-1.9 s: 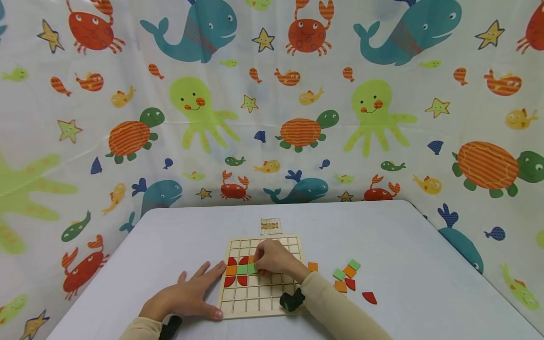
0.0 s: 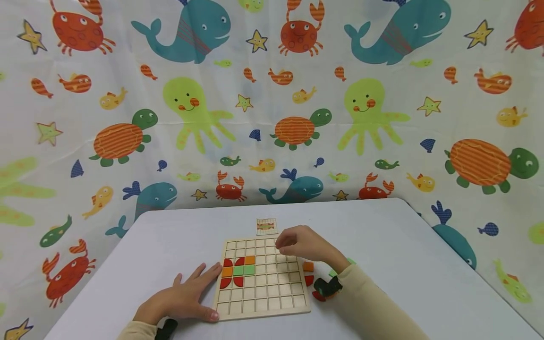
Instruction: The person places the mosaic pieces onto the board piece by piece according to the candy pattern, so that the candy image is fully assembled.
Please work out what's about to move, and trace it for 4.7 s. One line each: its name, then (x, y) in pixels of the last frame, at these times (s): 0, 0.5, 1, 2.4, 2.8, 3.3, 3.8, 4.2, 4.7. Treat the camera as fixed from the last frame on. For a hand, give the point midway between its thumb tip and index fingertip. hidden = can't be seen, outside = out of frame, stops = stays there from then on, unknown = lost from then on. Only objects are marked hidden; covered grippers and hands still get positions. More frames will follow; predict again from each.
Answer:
orange square tile: (308, 267) (308, 267) (308, 267) (300, 260) (288, 261) (275, 265) (259, 272) (250, 278) (248, 282)
right hand: (272, 250) (295, 251) (303, 266) (291, 258) (282, 259) (271, 264) (255, 271) (246, 277) (244, 281)

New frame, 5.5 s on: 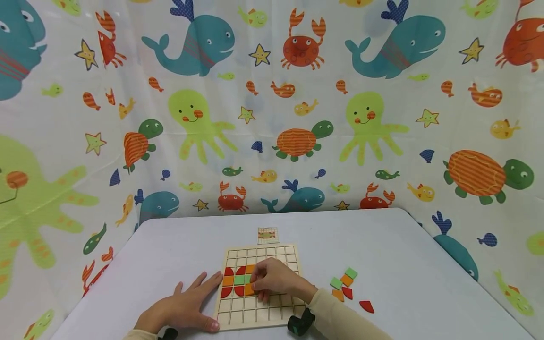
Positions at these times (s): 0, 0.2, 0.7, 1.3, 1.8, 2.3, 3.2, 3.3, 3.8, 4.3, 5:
orange square tile: (347, 280) (347, 280) (347, 280) (347, 280) (347, 280) (347, 280) (347, 280) (347, 280) (347, 280) (347, 279) (344, 261)
right hand: (245, 289) (245, 289) (246, 289) (266, 278) (288, 268) (315, 262) (345, 268) (346, 270) (346, 284) (344, 284) (337, 263)

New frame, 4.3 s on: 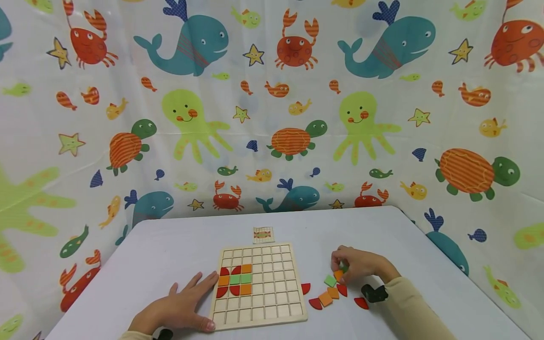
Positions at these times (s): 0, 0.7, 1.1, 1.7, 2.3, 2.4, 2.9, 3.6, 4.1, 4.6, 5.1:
orange square tile: (339, 275) (336, 257) (321, 253) (295, 252) (275, 249) (271, 251) (261, 255) (257, 259) (257, 265) stops
right hand: (335, 279) (328, 259) (315, 252) (287, 251) (267, 249) (264, 250) (255, 255) (252, 259) (251, 263) stops

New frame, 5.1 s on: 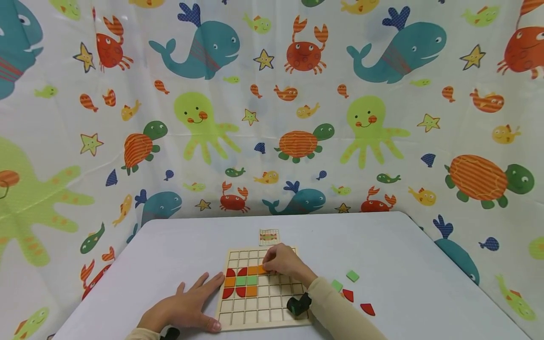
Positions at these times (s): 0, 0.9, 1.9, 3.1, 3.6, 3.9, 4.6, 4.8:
green square tile: (353, 276) (353, 276) (353, 276) (352, 275) (350, 272) (347, 270) (334, 266) (329, 265)
right hand: (258, 269) (260, 267) (307, 260) (349, 278) (347, 276) (343, 273) (326, 264) (322, 265)

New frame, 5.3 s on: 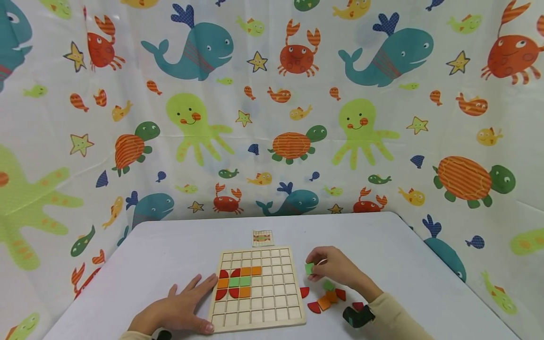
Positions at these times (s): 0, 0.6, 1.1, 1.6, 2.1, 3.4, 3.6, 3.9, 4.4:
green square tile: (310, 269) (284, 273) (264, 271) (256, 272) (255, 277) stops
right hand: (303, 269) (277, 270) (257, 270) (251, 272) (250, 277) (252, 279) (252, 279) (253, 276) (261, 272)

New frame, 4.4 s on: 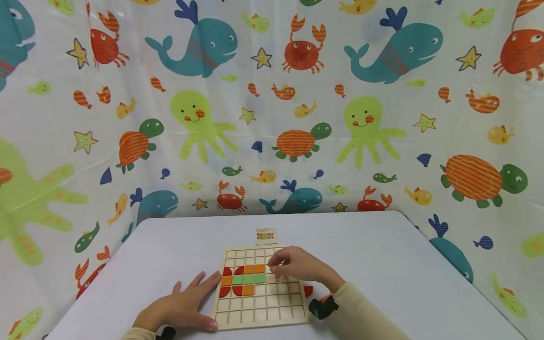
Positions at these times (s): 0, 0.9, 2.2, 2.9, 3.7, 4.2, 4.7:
orange square tile: (328, 301) (328, 301) (327, 295) (315, 287) (292, 281) (277, 276) (265, 276)
right hand: (265, 271) (301, 276) (321, 300) (308, 288) (286, 280) (271, 275) (260, 276)

